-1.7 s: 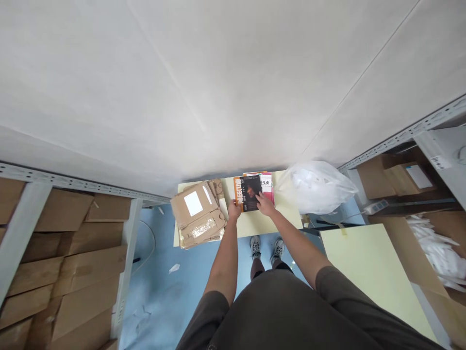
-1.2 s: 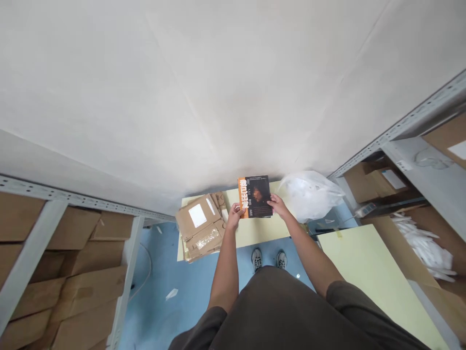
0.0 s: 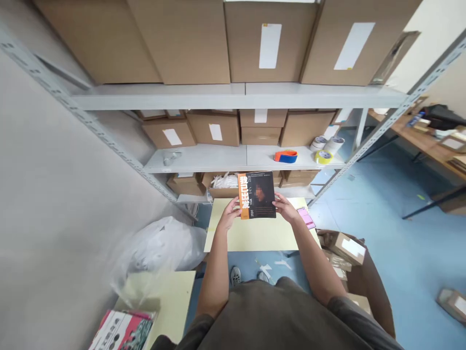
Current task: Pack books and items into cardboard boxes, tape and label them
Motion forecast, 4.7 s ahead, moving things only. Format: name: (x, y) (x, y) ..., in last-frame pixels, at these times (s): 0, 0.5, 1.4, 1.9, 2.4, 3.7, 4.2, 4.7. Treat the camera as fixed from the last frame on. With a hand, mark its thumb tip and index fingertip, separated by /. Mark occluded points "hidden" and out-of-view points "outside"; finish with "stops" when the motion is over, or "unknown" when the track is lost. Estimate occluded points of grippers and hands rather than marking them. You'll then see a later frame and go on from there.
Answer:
black and orange book: (257, 195) (253, 189) (249, 191) (254, 180) (254, 190) (246, 218) (224, 212) (220, 208)
left hand: (241, 211)/(239, 197) (257, 201)/(254, 187) (234, 197)/(233, 184) (255, 195)/(250, 177) (240, 199)/(239, 182) unknown
right hand: (272, 203)/(270, 194) (255, 202)/(256, 192) (262, 204)/(262, 190) (253, 205)/(250, 191) (272, 197)/(272, 189) (254, 216)/(254, 218) (230, 211)/(231, 212) (248, 206)/(248, 201)

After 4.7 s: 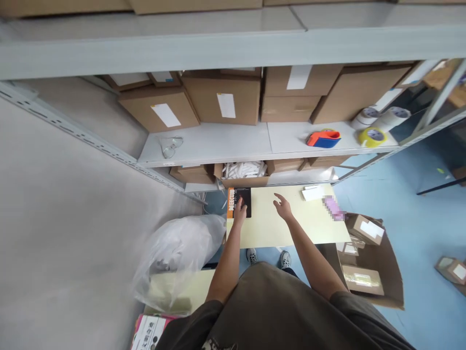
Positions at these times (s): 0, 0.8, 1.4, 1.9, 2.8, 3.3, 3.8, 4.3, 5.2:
orange and blue tape dispenser: (324, 139) (324, 139) (325, 144) (324, 200) (317, 222) stops
left hand: (248, 204)/(244, 196) (314, 178)/(302, 169) (294, 181)/(287, 174) (290, 195)/(287, 188) (293, 208)/(289, 201) (237, 248)/(227, 240) (176, 285)/(170, 283) (206, 264)/(208, 265) (185, 258)/(176, 257)
right hand: (274, 202)/(273, 195) (334, 151)/(329, 140) (326, 152)/(324, 142) (327, 208)/(323, 203) (319, 205)/(316, 195) (271, 217)/(265, 206) (196, 257)/(191, 248) (191, 257)/(187, 251) (192, 255)/(187, 256)

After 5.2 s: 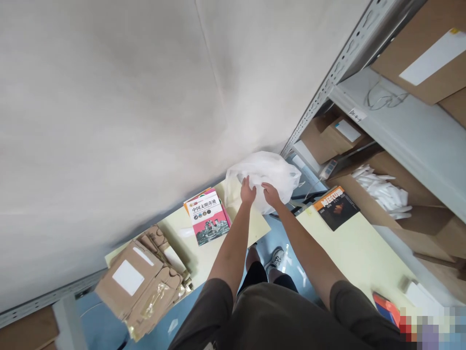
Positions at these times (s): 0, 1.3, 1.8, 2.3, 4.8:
white foam wrapping sheet: hidden (259, 192) (280, 194) (333, 220) (336, 254)
left hand: (257, 185)/(251, 177) (261, 201)/(257, 196) (247, 186)/(245, 189) (277, 191)/(272, 191) (321, 221)/(315, 222)
right hand: (263, 190)/(258, 185) (267, 199)/(269, 195) (332, 209)/(332, 213) (429, 262)/(424, 258) (392, 309)/(395, 305)

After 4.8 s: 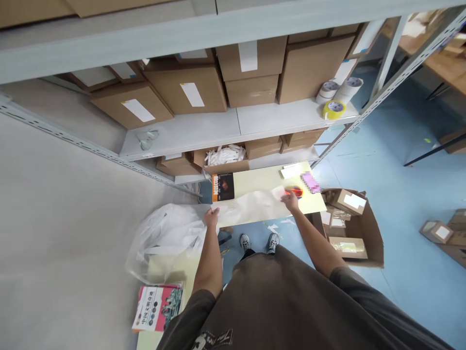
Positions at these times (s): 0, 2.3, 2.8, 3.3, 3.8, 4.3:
black and orange book: (223, 187) (215, 190) (213, 185) (234, 212) (235, 210) (232, 206)
white foam wrapping sheet: (251, 206) (260, 207) (260, 207) (260, 207) (262, 207) (254, 203)
left hand: (218, 209)/(217, 213) (212, 196)/(212, 196) (207, 196)/(208, 193) (226, 221)/(223, 217) (227, 216)/(225, 217) (228, 211)/(231, 210)
right hand: (281, 198)/(283, 193) (221, 185)/(223, 185) (222, 188)/(224, 184) (242, 214)/(244, 210) (246, 215)/(245, 209) (228, 205)/(229, 207)

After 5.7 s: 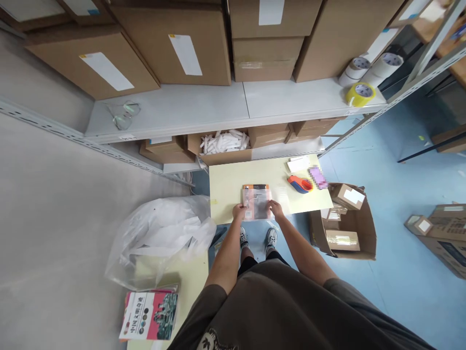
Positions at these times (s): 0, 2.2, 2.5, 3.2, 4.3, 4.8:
black and orange book: (256, 202) hidden (226, 181) stops
white foam wrapping sheet: (257, 204) hidden (227, 184) stops
right hand: (267, 203)/(267, 205) (235, 176)/(233, 176) (239, 181)/(234, 178) (195, 279)/(184, 271) unknown

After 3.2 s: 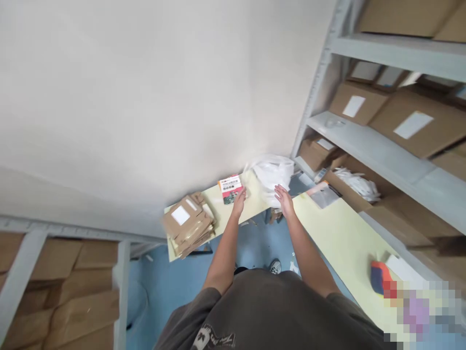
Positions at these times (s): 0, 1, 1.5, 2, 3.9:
flattened cardboard box with white label: (183, 218) (173, 224) (176, 224) (175, 223) (168, 221)
left hand: (245, 192)/(246, 187) (175, 240)/(174, 241) (177, 241)/(175, 239) (176, 237)/(174, 236) (162, 229)/(163, 223)

